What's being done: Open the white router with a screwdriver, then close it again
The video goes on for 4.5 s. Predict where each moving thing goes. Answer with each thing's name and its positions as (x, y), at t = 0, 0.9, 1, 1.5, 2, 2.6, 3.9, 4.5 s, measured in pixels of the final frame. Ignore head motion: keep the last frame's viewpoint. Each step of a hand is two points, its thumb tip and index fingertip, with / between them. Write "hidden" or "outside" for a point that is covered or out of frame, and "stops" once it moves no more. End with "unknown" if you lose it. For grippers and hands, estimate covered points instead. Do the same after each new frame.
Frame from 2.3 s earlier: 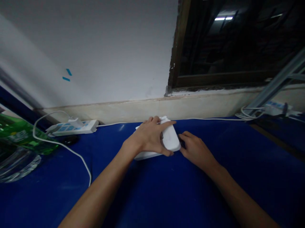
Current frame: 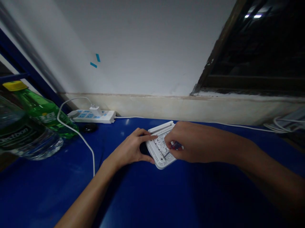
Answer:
white router: (164, 146) (164, 146) (164, 146) (169, 146) (170, 146) (173, 148) (175, 146) (180, 148)
screwdriver with translucent purple handle: (173, 147) (167, 149) (164, 149) (162, 147) (165, 148) (161, 146) (160, 144) (162, 146)
left hand: (156, 165)/(159, 137) (145, 139)/(150, 135) (148, 134)/(153, 129) (162, 147)/(165, 135) (166, 152)/(171, 138) (160, 148)/(167, 134) (166, 149)/(169, 139) (163, 146)/(168, 140)
right hand: (179, 147)/(180, 154) (160, 152)/(168, 136) (160, 154)/(167, 137) (185, 157)/(180, 140) (184, 160)/(178, 141) (184, 164)/(183, 146) (185, 168)/(180, 135) (193, 149)/(191, 144)

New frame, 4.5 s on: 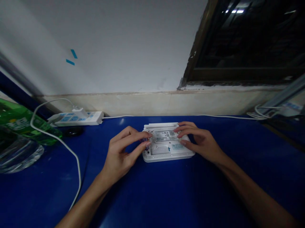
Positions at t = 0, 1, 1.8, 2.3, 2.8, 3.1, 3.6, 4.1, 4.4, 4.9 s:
left hand: (148, 143)/(152, 136) (149, 145)/(157, 133) (150, 144)/(155, 135) (148, 142)/(152, 131) (147, 142)/(154, 130) (148, 142)/(152, 131) (146, 141)/(154, 129) (145, 140)/(155, 131) (147, 141)/(151, 135) (146, 141)/(155, 134)
right hand: (180, 143)/(177, 138) (176, 139)/(175, 139) (175, 140)/(175, 139) (175, 138)/(172, 136) (178, 133)/(176, 131) (177, 132)/(176, 131) (178, 131)/(177, 132) (179, 131)/(177, 131) (179, 130)/(178, 130) (180, 129)/(178, 128)

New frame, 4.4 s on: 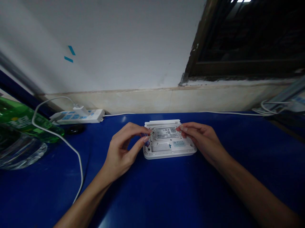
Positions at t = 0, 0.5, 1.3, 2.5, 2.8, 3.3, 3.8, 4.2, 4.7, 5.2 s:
left hand: (147, 139)/(151, 132) (146, 139)/(155, 131) (144, 137)/(154, 127) (148, 142)/(155, 129) (149, 140)/(154, 131) (148, 141)/(156, 130) (145, 139)/(153, 128) (146, 140)/(153, 130) (147, 140)/(145, 135) (145, 139)/(148, 132)
right hand: (180, 127)/(179, 127) (181, 126)/(179, 125) (182, 125)/(180, 124) (184, 124)/(183, 123) (186, 122)/(183, 121) (188, 121)/(186, 121) (187, 122)/(185, 122) (181, 126)/(179, 124) (175, 142)/(169, 134) (173, 150)/(161, 139)

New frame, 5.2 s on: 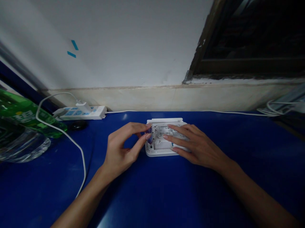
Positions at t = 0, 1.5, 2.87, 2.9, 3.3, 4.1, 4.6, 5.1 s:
left hand: (148, 136)/(151, 129) (152, 140)/(156, 133) (150, 137)/(156, 127) (150, 137)/(156, 128) (149, 136)/(158, 128) (149, 136)/(158, 125) (152, 138)/(156, 126) (150, 139)/(159, 127)
right hand: (175, 148)/(164, 137) (175, 149)/(164, 139) (175, 148)/(163, 137) (175, 148)/(164, 137) (176, 145)/(168, 136) (188, 129)/(189, 128) (187, 127)/(189, 125) (185, 127)/(185, 125)

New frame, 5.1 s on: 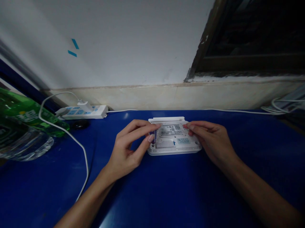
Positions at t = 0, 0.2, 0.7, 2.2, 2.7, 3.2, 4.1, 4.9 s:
left hand: (152, 137)/(160, 126) (153, 138)/(161, 125) (153, 139)/(160, 124) (155, 139)/(160, 128) (154, 138)/(156, 127) (150, 139)/(153, 119) (152, 141)/(156, 124) (151, 142)/(151, 115)

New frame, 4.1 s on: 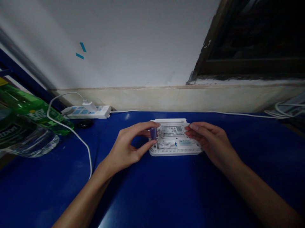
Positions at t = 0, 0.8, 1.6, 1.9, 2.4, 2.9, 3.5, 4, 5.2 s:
screwdriver with translucent purple handle: (153, 136) (153, 132) (159, 129) (192, 135) (198, 122) (209, 129) (218, 124) (207, 136) (208, 143)
left hand: (154, 142)/(158, 125) (153, 142)/(154, 116) (168, 138)/(149, 110) (191, 145)/(195, 119) (198, 133)/(200, 100) (194, 137)/(208, 108) (193, 135)/(191, 122) (181, 158)/(177, 129) (180, 163)/(176, 132)
right hand: (190, 125)/(189, 125) (191, 125)/(190, 126) (189, 137)/(192, 133) (204, 144)/(213, 142) (208, 131)/(209, 133) (202, 128)/(200, 128) (211, 125)/(211, 121) (201, 141)/(199, 128) (200, 141)/(187, 125)

